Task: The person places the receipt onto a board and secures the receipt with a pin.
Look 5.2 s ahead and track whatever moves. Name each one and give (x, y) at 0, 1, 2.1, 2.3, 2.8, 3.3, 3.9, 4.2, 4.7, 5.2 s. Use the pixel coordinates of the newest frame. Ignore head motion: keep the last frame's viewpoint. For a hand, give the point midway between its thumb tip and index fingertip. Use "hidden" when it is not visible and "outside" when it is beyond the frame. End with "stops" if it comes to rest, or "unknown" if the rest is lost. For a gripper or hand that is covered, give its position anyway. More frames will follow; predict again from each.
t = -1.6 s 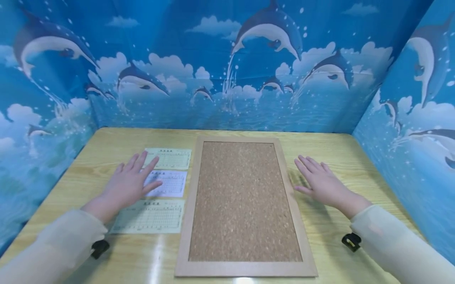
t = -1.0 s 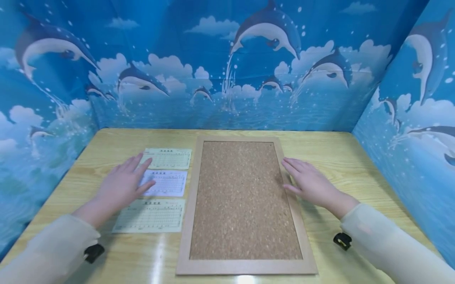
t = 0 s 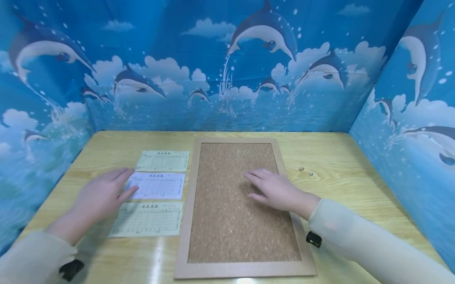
pale yellow-green paper receipt: (148, 219) (148, 219) (148, 219) (148, 219) (147, 219) (145, 222) (138, 226) (136, 222) (137, 217) (140, 213)
left hand: (133, 179) (124, 189) (118, 213) (119, 213) (121, 213) (121, 212) (115, 211) (113, 211) (113, 205) (113, 202)
right hand: (245, 185) (219, 198) (200, 206) (197, 207) (196, 209) (193, 207) (188, 211) (187, 217) (183, 218) (176, 223)

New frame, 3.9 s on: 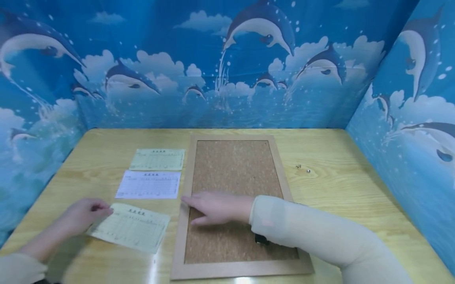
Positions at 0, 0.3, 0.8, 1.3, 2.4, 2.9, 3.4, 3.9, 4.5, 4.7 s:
pale yellow-green paper receipt: (132, 226) (131, 222) (131, 218) (134, 214) (144, 213) (149, 211) (155, 210) (163, 205) (171, 202) (175, 201)
left hand: (109, 211) (107, 212) (107, 206) (107, 202) (116, 203) (121, 206) (123, 198) (131, 195) (139, 191) (143, 188)
right hand: (184, 211) (183, 218) (178, 218) (171, 223) (177, 213) (182, 211) (187, 210) (197, 203) (204, 200) (207, 199)

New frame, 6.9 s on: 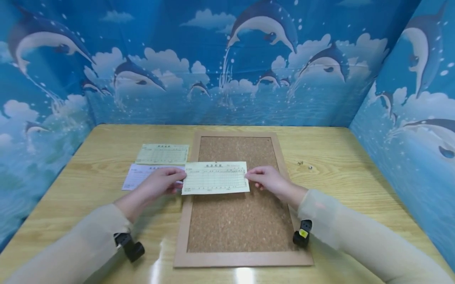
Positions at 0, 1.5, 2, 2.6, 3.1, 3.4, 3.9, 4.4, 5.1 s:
pale yellow-green paper receipt: (216, 177) (231, 166) (234, 162) (236, 159) (236, 157) (237, 154) stops
left hand: (185, 176) (203, 163) (206, 160) (209, 157) (210, 156) (211, 153) (213, 150) stops
right hand: (244, 177) (259, 166) (260, 162) (262, 159) (262, 155) (262, 153) (262, 151) stops

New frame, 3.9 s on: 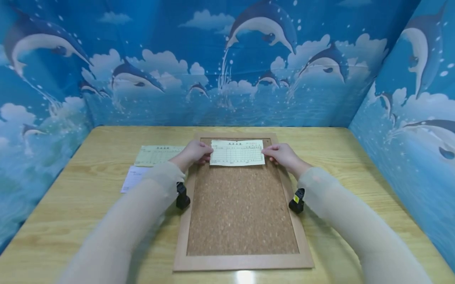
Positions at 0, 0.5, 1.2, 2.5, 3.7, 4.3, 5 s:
left hand: (212, 151) (212, 150) (213, 149) (218, 151) (232, 165) unknown
right hand: (261, 152) (260, 149) (262, 148) (263, 147) (260, 149) (251, 168) unknown

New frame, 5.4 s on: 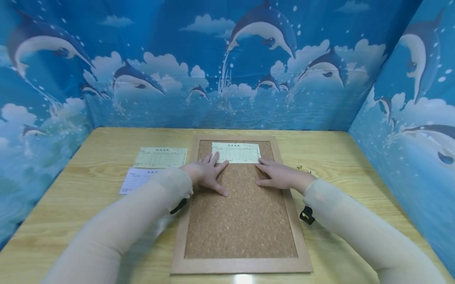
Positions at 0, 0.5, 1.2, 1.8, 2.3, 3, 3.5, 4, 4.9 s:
right hand: (254, 172) (265, 171) (278, 167) (289, 162) (296, 162) (304, 161) (311, 171) (311, 175) (304, 173)

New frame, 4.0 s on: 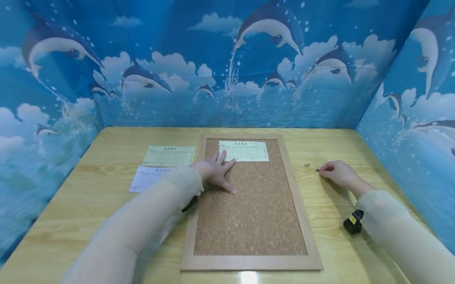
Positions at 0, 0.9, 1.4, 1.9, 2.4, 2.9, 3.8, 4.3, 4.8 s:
small metal thumbtack: (318, 170) (314, 170) (313, 170) (312, 169) (312, 170) (311, 170) (311, 169) stops
right hand: (319, 173) (311, 171) (312, 170) (311, 170) (312, 172) (312, 174) (310, 169) stops

